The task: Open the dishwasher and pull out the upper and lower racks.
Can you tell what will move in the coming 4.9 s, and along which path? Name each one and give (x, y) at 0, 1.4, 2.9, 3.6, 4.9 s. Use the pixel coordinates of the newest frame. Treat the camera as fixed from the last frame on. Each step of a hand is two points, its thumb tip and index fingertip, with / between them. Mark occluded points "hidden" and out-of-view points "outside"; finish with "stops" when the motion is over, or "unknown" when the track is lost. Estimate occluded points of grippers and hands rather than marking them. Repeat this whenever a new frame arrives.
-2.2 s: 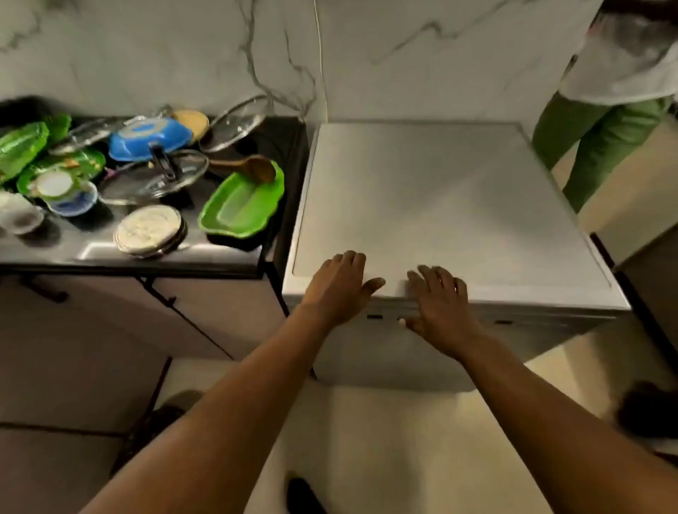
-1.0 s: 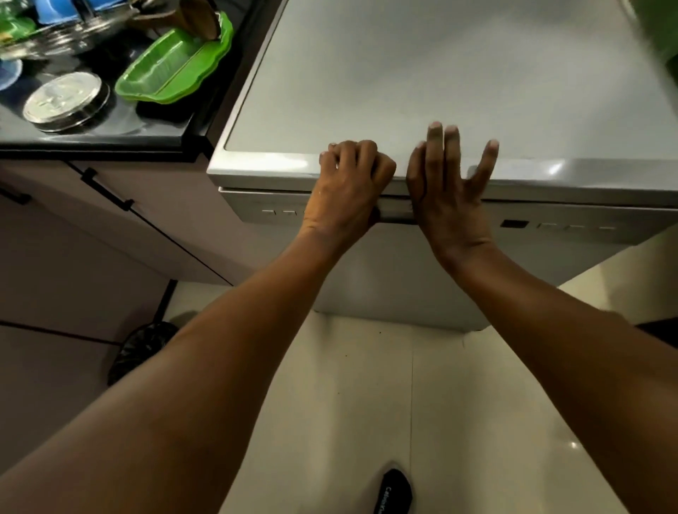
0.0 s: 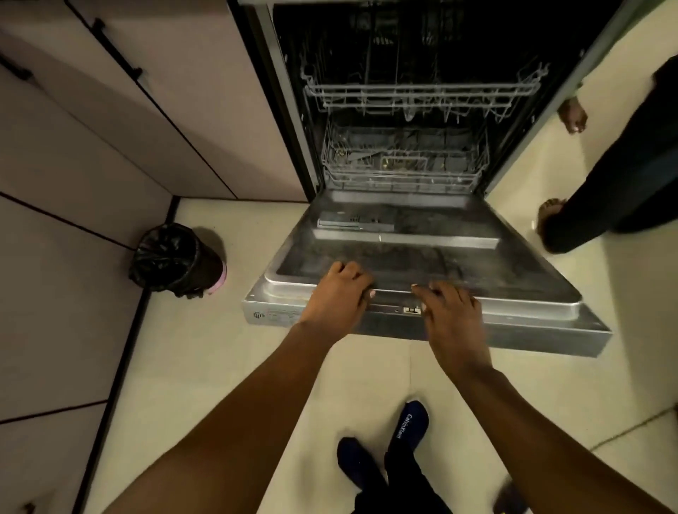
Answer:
steel dishwasher door: (413, 260) (398, 277) (393, 311) stops
lower wire dishwasher rack: (405, 159) hidden (406, 152) (405, 192) (394, 240)
left hand: (371, 288)/(374, 277) (356, 400)/(362, 368) (390, 165)/(396, 155) (390, 237)/(390, 240) (382, 169)/(388, 156)
right hand: (427, 315)/(420, 289) (408, 407)/(396, 376) (426, 162)/(419, 152) (427, 245)/(418, 239) (424, 192)/(423, 181)

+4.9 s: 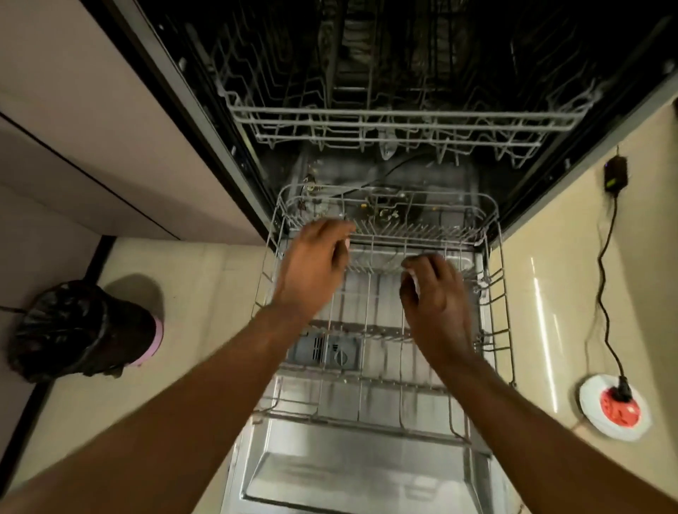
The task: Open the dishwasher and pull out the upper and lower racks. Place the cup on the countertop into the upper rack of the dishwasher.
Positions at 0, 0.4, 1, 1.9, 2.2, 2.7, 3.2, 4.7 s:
upper wire dishwasher rack: (403, 79) (397, 79) (390, 164) (387, 291) (388, 302) outside (397, 240) (397, 240)
left hand: (342, 243)/(350, 223) (365, 133)/(362, 116) (352, 264)/(349, 258) outside/(337, 453) outside/(326, 447) outside unknown
right hand: (407, 280)/(407, 262) (424, 137)/(429, 113) (426, 284)/(427, 257) outside outside/(430, 513) outside outside outside

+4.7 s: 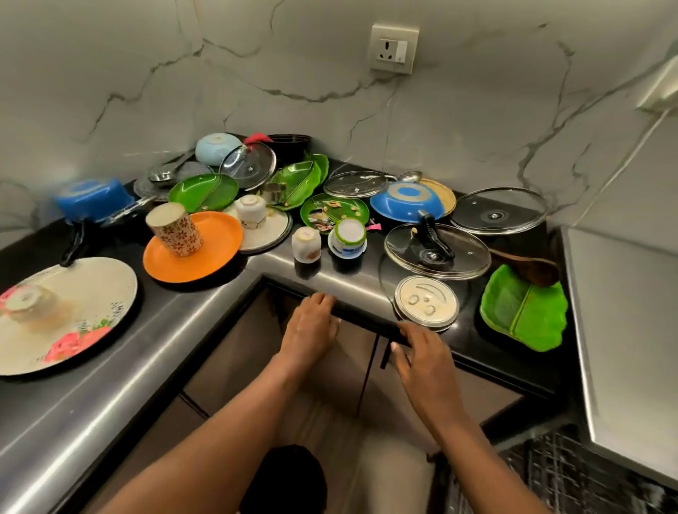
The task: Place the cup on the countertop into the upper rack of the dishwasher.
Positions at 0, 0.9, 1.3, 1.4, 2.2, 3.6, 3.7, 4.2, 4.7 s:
white cup with green ring: (349, 238) (350, 231) (396, 305) (413, 375) outside hidden hidden hidden hidden
small white teacup: (306, 245) (306, 245) (306, 245) (306, 245) (306, 245) (306, 245) (306, 245) (299, 241) (308, 263)
left hand: (340, 318)/(336, 297) (348, 299)/(348, 271) (345, 340)/(352, 326) (350, 374)/(357, 362) outside (304, 302)/(298, 291) (294, 279)/(286, 265) (289, 276)/(282, 261) (284, 275)/(284, 258)
right hand: (394, 348)/(398, 327) (349, 244)/(363, 206) (383, 323)/(426, 293) (395, 398)/(443, 369) outside (342, 345)/(351, 328) (325, 306)/(335, 287) (295, 252)/(304, 223) (302, 276)/(320, 248)

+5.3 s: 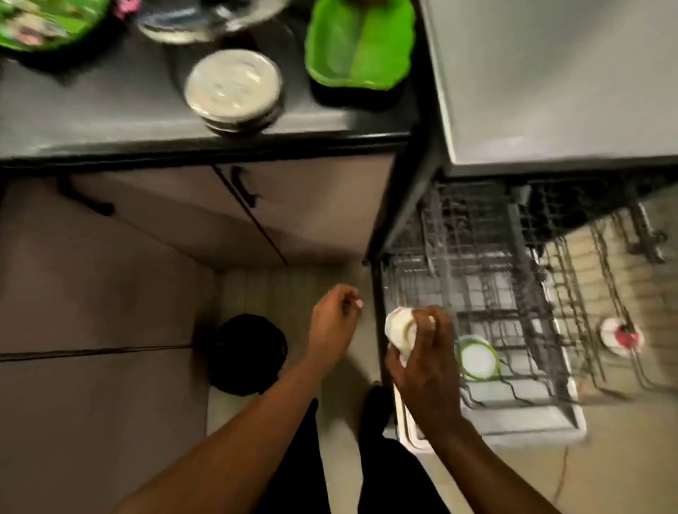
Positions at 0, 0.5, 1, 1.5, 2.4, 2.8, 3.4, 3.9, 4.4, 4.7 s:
small white teacup: (402, 329) (484, 308) (455, 306) (468, 304) stops
small white teacup: outside outside outside outside outside outside outside (120, 172) (400, 295) (492, 295)
left hand: (357, 303)/(357, 298) (460, 303)/(448, 305) (457, 307)/(447, 305) (349, 250)/(345, 241) outside outside outside (74, 207)/(67, 200) (341, 284)/(343, 271) (443, 276)/(437, 273)
right hand: (395, 349)/(416, 311) (476, 323)/(495, 291) (462, 331)/(461, 291) (416, 270)/(410, 248) outside outside outside (123, 210)/(110, 138) (386, 321)/(419, 278) (475, 315)/(514, 275)

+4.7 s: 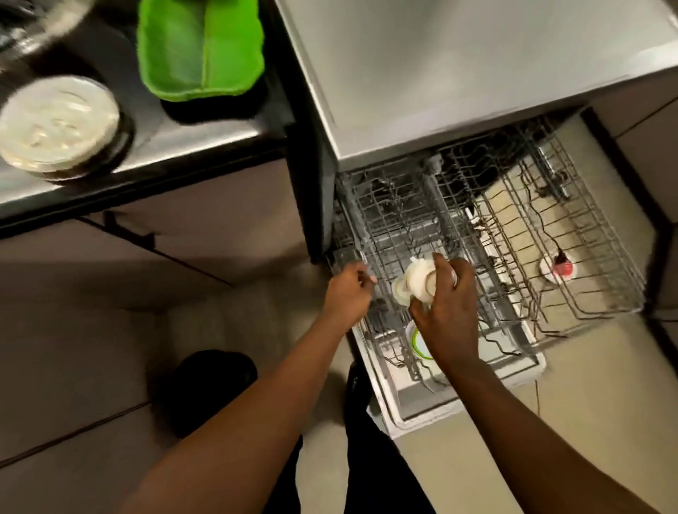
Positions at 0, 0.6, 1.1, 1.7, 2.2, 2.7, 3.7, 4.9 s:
small white teacup: (423, 279) (388, 251) stops
red patterned mug: outside outside outside outside outside outside outside (429, 230)
left hand: (373, 273)/(368, 269) (385, 267)/(373, 263) (377, 259)/(363, 259) (101, 287)/(80, 286) outside outside outside (372, 240)/(364, 239)
right hand: (412, 303)/(437, 256) (393, 265)/(388, 231) (401, 258)/(403, 231) (185, 308)/(165, 278) outside outside outside (414, 250)/(449, 201)

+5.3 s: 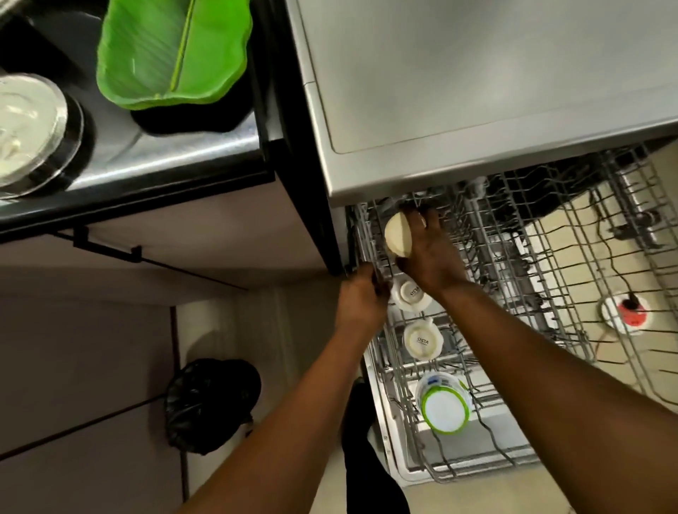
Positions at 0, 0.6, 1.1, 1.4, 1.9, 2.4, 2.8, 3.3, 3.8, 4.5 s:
stained white teacup: outside outside outside outside outside outside outside outside outside (315, 391)
left hand: (384, 281)/(377, 281) (371, 296)/(365, 276) (189, 333)/(179, 310) outside outside outside outside outside outside (217, 368)/(214, 349)
right hand: (394, 258)/(405, 204) (410, 275)/(426, 236) (280, 367)/(267, 344) outside outside outside outside outside outside (298, 442)/(303, 374)

